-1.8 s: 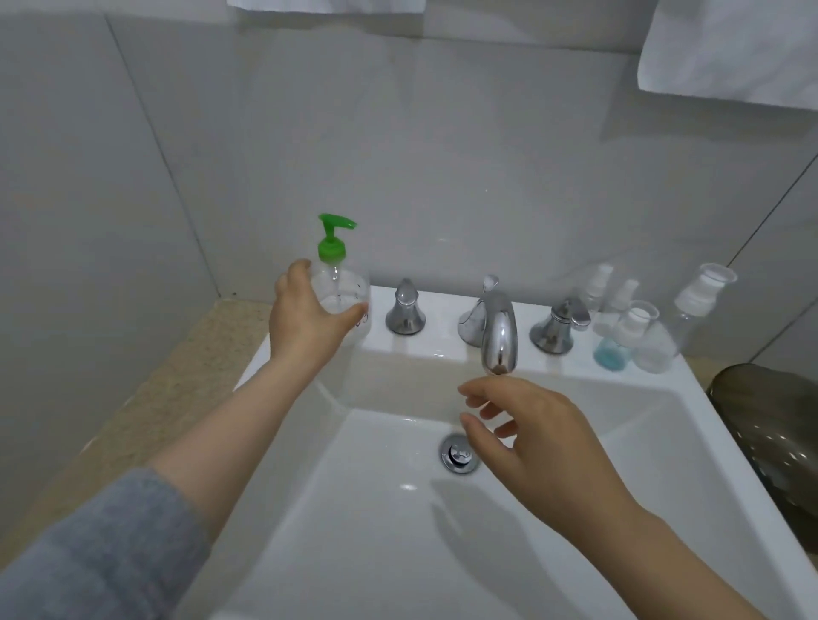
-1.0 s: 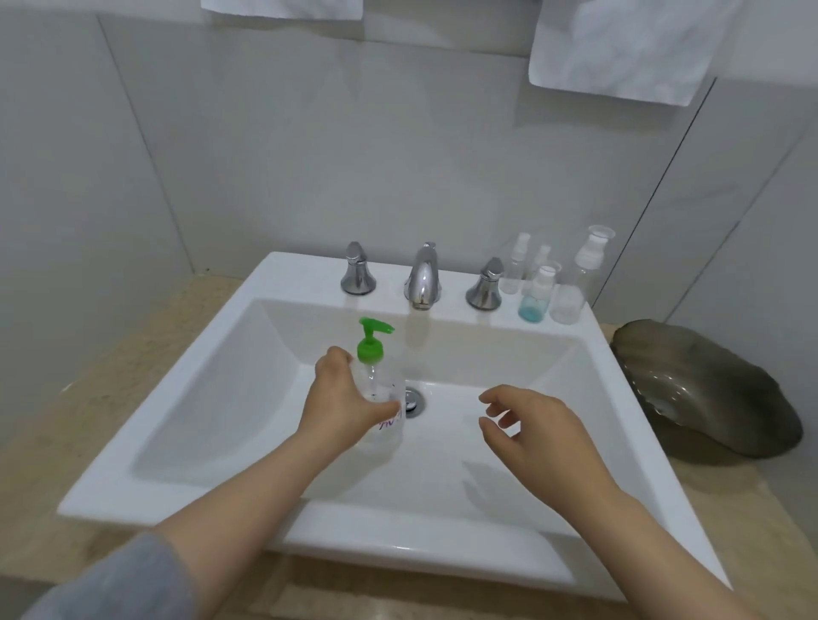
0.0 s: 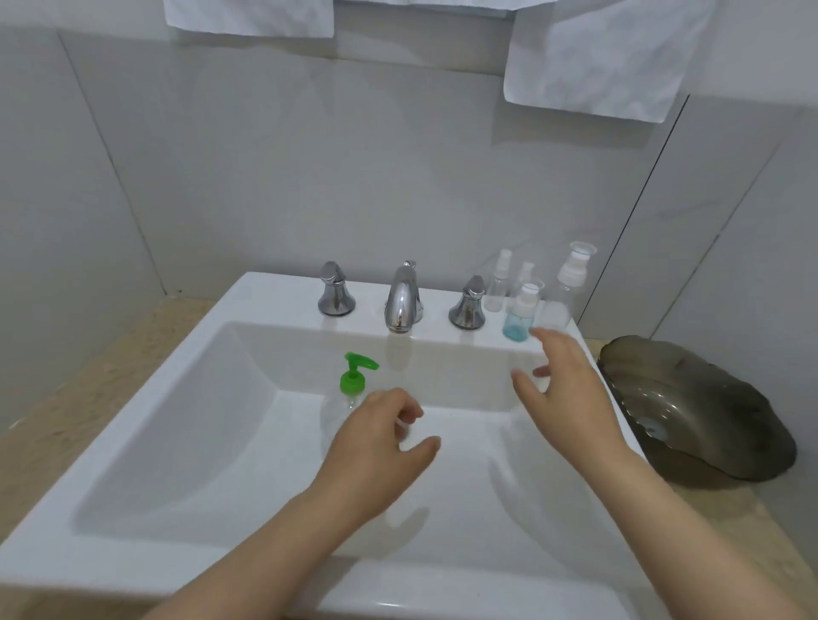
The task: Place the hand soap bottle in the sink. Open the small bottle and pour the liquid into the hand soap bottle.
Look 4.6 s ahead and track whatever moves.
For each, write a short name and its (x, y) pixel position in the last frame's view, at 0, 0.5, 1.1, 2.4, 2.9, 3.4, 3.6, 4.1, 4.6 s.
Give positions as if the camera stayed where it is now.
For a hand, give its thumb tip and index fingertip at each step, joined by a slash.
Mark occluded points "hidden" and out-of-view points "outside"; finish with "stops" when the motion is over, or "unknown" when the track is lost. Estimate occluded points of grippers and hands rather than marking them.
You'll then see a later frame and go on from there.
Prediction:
small blue translucent bottle: (519, 322) (519, 322) (477, 371) (454, 379) (448, 379) (453, 379) (446, 374) (443, 390) (443, 390)
white pump cap with clear cover: (529, 293) (522, 317) (511, 351) (493, 381) (484, 381) (499, 377) (508, 359) (518, 347) (504, 321)
left hand: (435, 435)/(420, 419) (468, 406)/(463, 391) (483, 393)/(455, 351) (463, 380)/(459, 368) (458, 378)/(456, 368) (454, 368)/(448, 379) (443, 359)/(438, 378) (447, 386)/(442, 386) (447, 384)/(441, 377)
right hand: (515, 369)/(527, 327) (517, 311)/(524, 272) (515, 339)/(516, 327) (487, 352)/(479, 376) (482, 374)/(478, 374) (492, 377)/(489, 364) (508, 353)/(504, 350) (508, 353)/(507, 344) (495, 329)/(510, 311)

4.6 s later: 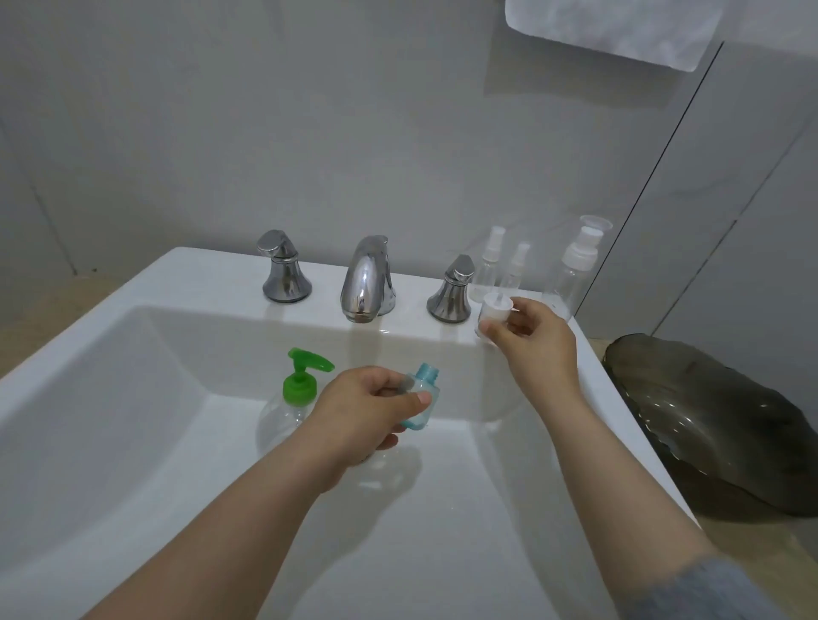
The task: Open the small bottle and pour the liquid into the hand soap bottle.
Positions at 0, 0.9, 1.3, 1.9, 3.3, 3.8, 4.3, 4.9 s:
clear soap bottle with green pump: (290, 415) (290, 415) (290, 415) (296, 443) (375, 456) stops
small blue translucent bottle: (418, 398) (454, 380) (460, 378) (389, 392) (440, 392) (433, 395) stops
left hand: (424, 390)/(416, 382) (446, 403)/(442, 376) (436, 397)/(433, 379) (299, 352)/(293, 379) (403, 366)/(399, 402) (398, 367)/(392, 389) (406, 362)/(395, 385) (407, 371)/(398, 394)
right hand: (483, 322)/(501, 302) (473, 374)/(458, 370) (467, 374)/(463, 366) (371, 401)/(384, 379) (431, 400)/(432, 376) (423, 401)/(423, 378) stops

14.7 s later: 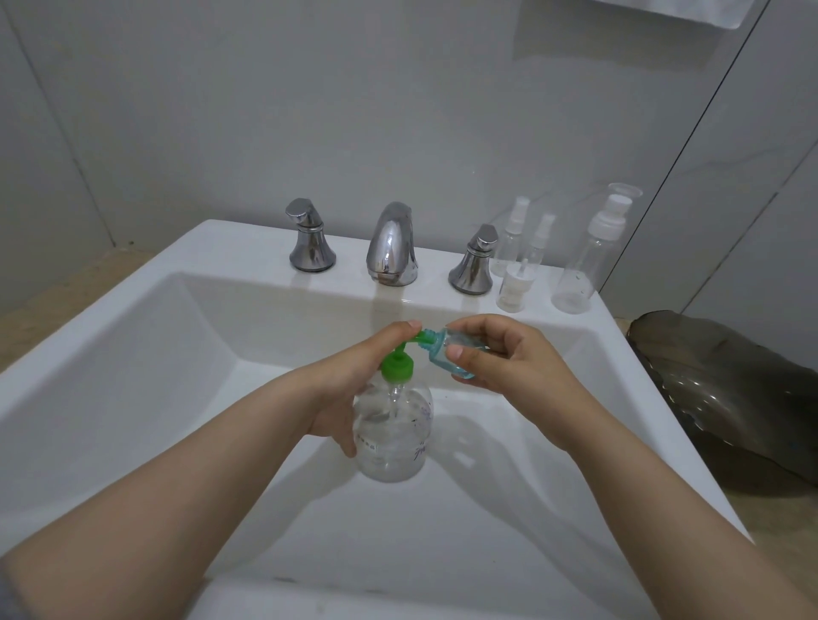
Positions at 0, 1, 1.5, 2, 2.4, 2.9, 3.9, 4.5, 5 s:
left hand: (422, 324)/(405, 354) (430, 323)/(405, 350) (420, 333)/(416, 358) (414, 321)/(402, 356) (411, 336)/(415, 354) (416, 328)/(401, 359) (414, 327)/(403, 356) (408, 336)/(410, 358) (416, 323)/(399, 357)

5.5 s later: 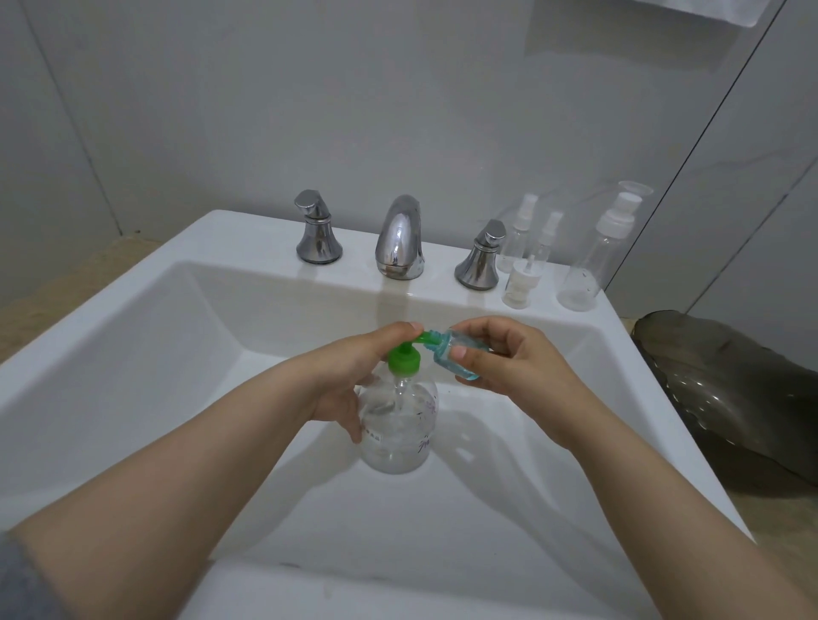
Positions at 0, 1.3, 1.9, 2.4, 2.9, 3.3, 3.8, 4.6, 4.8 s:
left hand: (417, 330)/(416, 353) (421, 325)/(412, 351) (428, 319)/(405, 342) (431, 329)/(412, 350) (420, 318)/(402, 341) (427, 326)/(411, 353) (419, 317)/(405, 342) (428, 325)/(416, 350) (417, 314)/(405, 340)
right hand: (453, 351)/(449, 336) (452, 370)/(447, 341) (459, 352)/(448, 332) (459, 359)/(447, 340) (461, 350)/(452, 330) (458, 358)/(448, 338) (460, 349)/(451, 328) (459, 355)/(448, 335) (461, 346)/(453, 324)

